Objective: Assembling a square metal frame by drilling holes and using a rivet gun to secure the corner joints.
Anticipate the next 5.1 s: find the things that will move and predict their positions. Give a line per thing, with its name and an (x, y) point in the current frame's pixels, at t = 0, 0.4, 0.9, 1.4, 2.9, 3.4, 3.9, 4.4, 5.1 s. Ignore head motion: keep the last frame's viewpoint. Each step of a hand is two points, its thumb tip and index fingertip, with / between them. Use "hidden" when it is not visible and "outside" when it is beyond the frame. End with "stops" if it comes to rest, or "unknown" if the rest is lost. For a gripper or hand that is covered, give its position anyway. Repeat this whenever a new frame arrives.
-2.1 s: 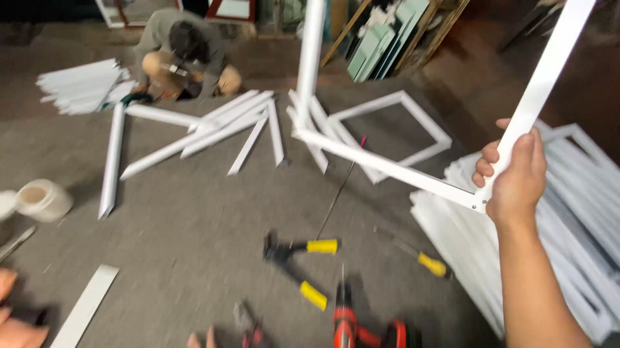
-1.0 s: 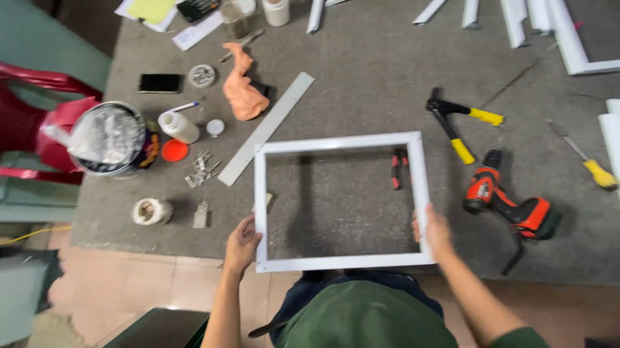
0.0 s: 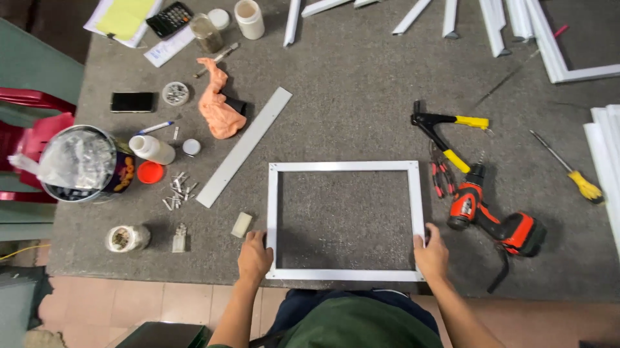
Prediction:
white rectangular metal frame: (345, 221) (334, 219) (328, 209) stops
flat grey metal strip with holes: (244, 147) (249, 151) (320, 248) (324, 262) (302, 269) (309, 269) (357, 258) (361, 249) (336, 259)
left hand: (266, 246)/(265, 229) (246, 177)/(229, 158) (298, 259)/(305, 234) (307, 277)/(318, 253) (366, 274)/(371, 266) (364, 272)/(369, 265) (371, 272)/(377, 260) (356, 270)/(362, 262) (352, 275)/(356, 266)
right hand: (418, 236)/(427, 226) (407, 239)/(412, 224) (428, 271)/(436, 253) (415, 271)/(415, 262) (416, 268)/(415, 264) (415, 269)/(415, 263) (385, 274)/(380, 254) (383, 272)/(379, 251) (382, 274)/(376, 254)

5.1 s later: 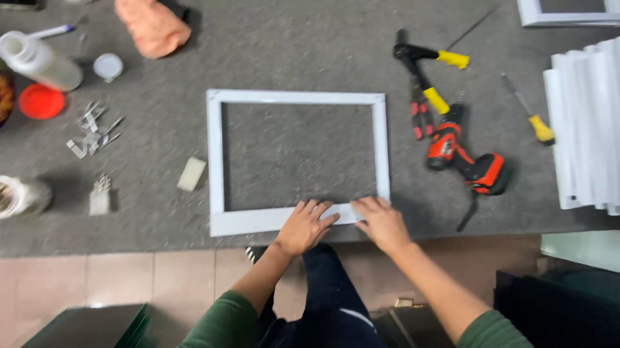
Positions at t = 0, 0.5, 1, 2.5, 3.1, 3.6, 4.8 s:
orange and black cordless drill: (462, 159) (467, 157) (475, 232) (413, 254) (415, 255) (412, 252) (304, 235)
left hand: (329, 228)/(333, 219) (338, 223)/(342, 217) (337, 227)/(342, 217) (340, 218)/(347, 216) (339, 221)/(347, 216) (339, 221)/(349, 216) (339, 211)/(337, 213)
right hand: (359, 225)/(353, 205) (449, 171)/(464, 140) (454, 231)/(454, 232) (391, 254)/(403, 270) (392, 256)/(403, 272) (389, 252)/(402, 270) (289, 247)/(301, 252)

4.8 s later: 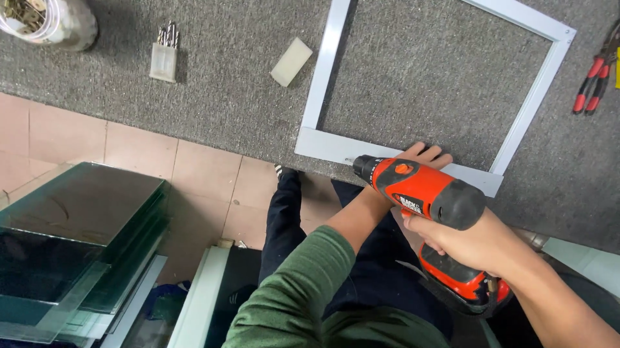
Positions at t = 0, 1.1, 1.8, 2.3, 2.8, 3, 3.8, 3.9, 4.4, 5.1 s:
flat grey metal strip with holes: (397, 162) (398, 162) (395, 158) (396, 160) (394, 161) (395, 161) (397, 158) (396, 160) (307, 4) outside
orange and black cordless drill: (436, 213) (433, 213) (434, 203) (438, 207) (438, 207) (436, 206) (439, 210) (471, 231) (486, 266) (426, 236)
left hand: (444, 180)/(437, 180) (449, 176)/(444, 178) (452, 179)/(448, 180) (451, 179)/(447, 180) (450, 179)/(446, 179) (449, 176)/(450, 170) (442, 185)/(453, 168) (449, 185)/(448, 173) (331, 146)/(341, 113) (332, 166)/(315, 136)
right hand: (410, 220)/(433, 236) (406, 222)/(429, 235) (411, 213)/(436, 224) (414, 219)/(441, 226) (416, 218)/(422, 214) (416, 217)/(418, 215) (413, 219)/(418, 217) (433, 238)/(426, 234) (442, 266)/(471, 296) (396, 238)/(414, 269)

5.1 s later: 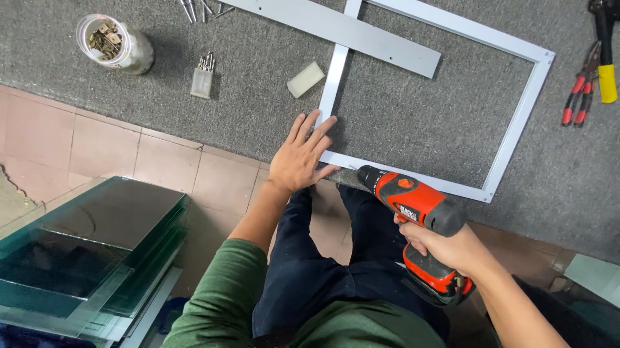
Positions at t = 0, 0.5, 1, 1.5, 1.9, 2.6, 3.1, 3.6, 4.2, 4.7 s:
orange and black cordless drill: (424, 222) (426, 222) (428, 216) (423, 206) (420, 207) (411, 214) (407, 214) stops
right hand: (397, 226)/(413, 251) (397, 223)/(412, 247) (396, 217)/(411, 237) (396, 212)/(414, 230) (397, 214)/(411, 232) (386, 217)/(396, 239) (380, 214)/(391, 242) stops

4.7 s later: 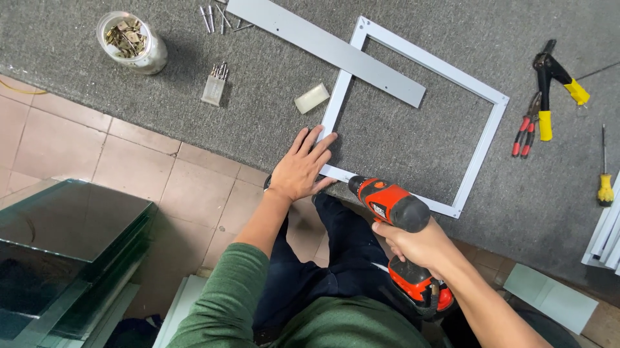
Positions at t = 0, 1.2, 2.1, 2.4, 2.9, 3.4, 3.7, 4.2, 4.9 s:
orange and black cordless drill: (400, 226) (403, 224) (407, 225) (406, 227) (403, 240) (470, 280) (514, 305) (505, 286) (513, 282)
left hand: (336, 181)/(322, 156) (336, 181)/(323, 156) (338, 182)/(324, 156) (337, 182)/(324, 155) (333, 188)/(333, 159) (345, 147)/(356, 140) (370, 236)/(385, 230) (427, 218)/(431, 199) (432, 216)/(428, 202)

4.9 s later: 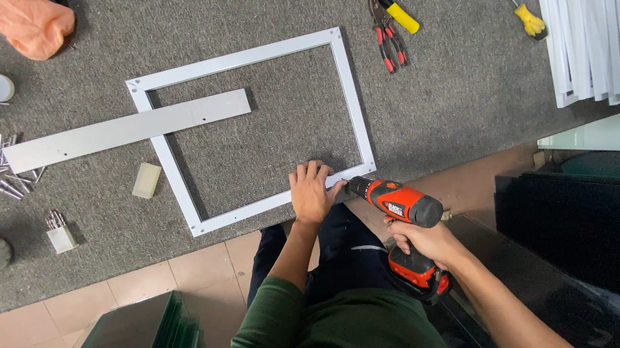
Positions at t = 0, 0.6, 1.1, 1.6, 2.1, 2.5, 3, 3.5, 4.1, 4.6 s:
orange and black cordless drill: (409, 225) (405, 223) (405, 218) (406, 207) (400, 213) stops
right hand: (385, 228)/(398, 241) (383, 228)/(397, 244) (380, 223)/(396, 237) (385, 211)/(394, 215) (378, 217)/(384, 218) (376, 217)/(381, 220) (375, 215)/(378, 217) (375, 215)/(379, 219) (372, 214)/(382, 221) (378, 215)/(389, 220)

